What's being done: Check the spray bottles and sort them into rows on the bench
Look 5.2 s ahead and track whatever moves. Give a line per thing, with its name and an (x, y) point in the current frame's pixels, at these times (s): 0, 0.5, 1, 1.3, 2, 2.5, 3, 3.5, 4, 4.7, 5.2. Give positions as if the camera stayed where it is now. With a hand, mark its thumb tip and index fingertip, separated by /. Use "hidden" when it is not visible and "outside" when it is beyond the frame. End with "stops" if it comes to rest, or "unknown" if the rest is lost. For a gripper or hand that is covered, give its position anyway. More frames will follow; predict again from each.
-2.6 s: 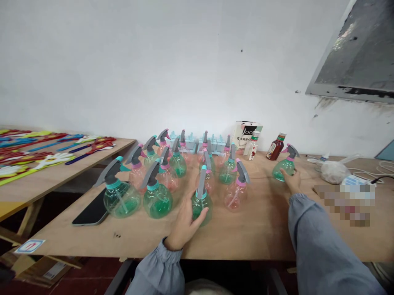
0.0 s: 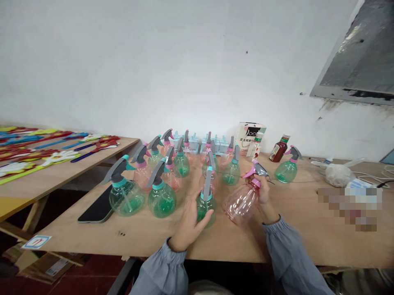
pink spray bottle: (243, 200) (248, 200) (308, 198) (308, 192) (300, 177) (290, 173) stops
green spray bottle with teal trigger: (232, 170) (232, 170) (232, 170) (232, 170) (232, 170) (232, 170) (231, 170) (230, 173) (233, 185) (235, 193) (239, 191)
right hand: (253, 174)/(248, 175) (254, 173)/(249, 172) (314, 177)/(318, 176) (304, 179)/(314, 180) (284, 177)/(306, 178) (282, 177)/(294, 171) (230, 157)/(238, 148) (231, 164)/(232, 151) (241, 167)/(240, 163) (243, 166)/(238, 168) (246, 168)/(243, 169)

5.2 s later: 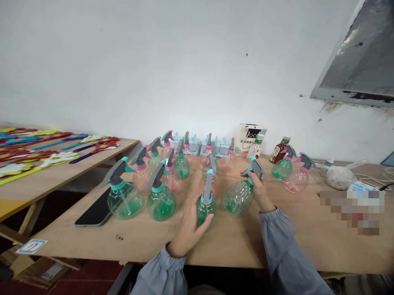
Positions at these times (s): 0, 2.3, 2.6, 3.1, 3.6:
green spray bottle with teal trigger: (240, 194) hidden (310, 188) stops

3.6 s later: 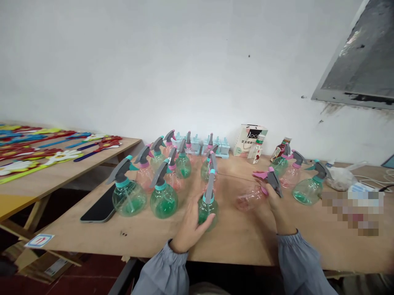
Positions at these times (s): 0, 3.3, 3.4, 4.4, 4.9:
green spray bottle with teal trigger: (207, 207) (214, 213) (218, 215) (243, 201) (240, 203)
left hand: (210, 213)/(205, 192) (209, 218)/(210, 196) (215, 222)/(215, 198) (216, 180)/(208, 165) (216, 188)/(207, 172)

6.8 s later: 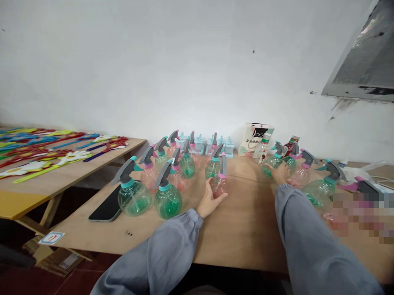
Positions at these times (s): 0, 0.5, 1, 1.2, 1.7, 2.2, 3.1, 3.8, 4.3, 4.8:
pink spray bottle: (219, 183) (228, 193) (231, 197) (231, 200) (230, 201) (233, 204) hidden (286, 178) stops
green spray bottle with teal trigger: (212, 168) (212, 168) (215, 167) (216, 167) (216, 174) (217, 177) (220, 179) (221, 182) (235, 192) (246, 205)
left hand: (227, 194)/(213, 178) (236, 210)/(225, 187) (219, 176)/(209, 164) (220, 172)/(206, 160) (221, 181)/(210, 168) (222, 184)/(211, 169) (226, 189)/(215, 172) (230, 194)/(217, 177) (238, 201)/(229, 183) (226, 159)/(219, 152)
right hand: (266, 161)/(280, 159) (228, 187)/(230, 169) (228, 184)/(230, 176) (230, 183)/(232, 178) (234, 182)/(231, 179) (238, 181)/(233, 173) unknown

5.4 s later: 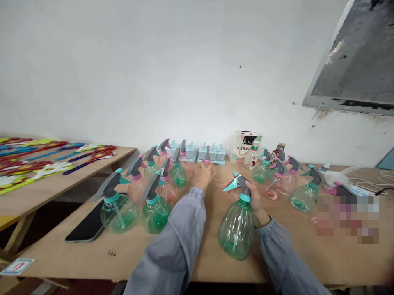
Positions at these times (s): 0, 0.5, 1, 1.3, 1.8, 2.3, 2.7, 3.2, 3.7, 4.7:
green spray bottle with teal trigger: (238, 225) (232, 222) (238, 221) (280, 215) (296, 206) stops
pink spray bottle: (206, 169) (204, 187) (205, 187) (206, 188) (206, 189) (213, 196) (221, 212) (229, 212) (226, 221) (226, 221)
green spray bottle with teal trigger: (155, 211) (155, 211) (155, 211) (155, 211) (155, 211) (155, 211) (155, 211) (155, 211) (182, 212) (185, 213)
left hand: (214, 173)/(213, 164) (212, 197)/(212, 182) (212, 198)/(213, 181) (212, 200)/(214, 184) (212, 201)/(214, 184) (215, 208)/(222, 192) (224, 228)/(232, 215) (170, 220)/(157, 205) (190, 216)/(172, 204) (193, 218)/(176, 205)
right hand: (244, 179)/(233, 185) (242, 179)/(234, 184) (247, 182)/(239, 180) (284, 190)/(285, 191) (300, 182)/(306, 181) (273, 199)/(276, 188) (217, 212)/(223, 178) (226, 190)/(223, 184) (231, 183)/(225, 187) (229, 186)/(227, 187)

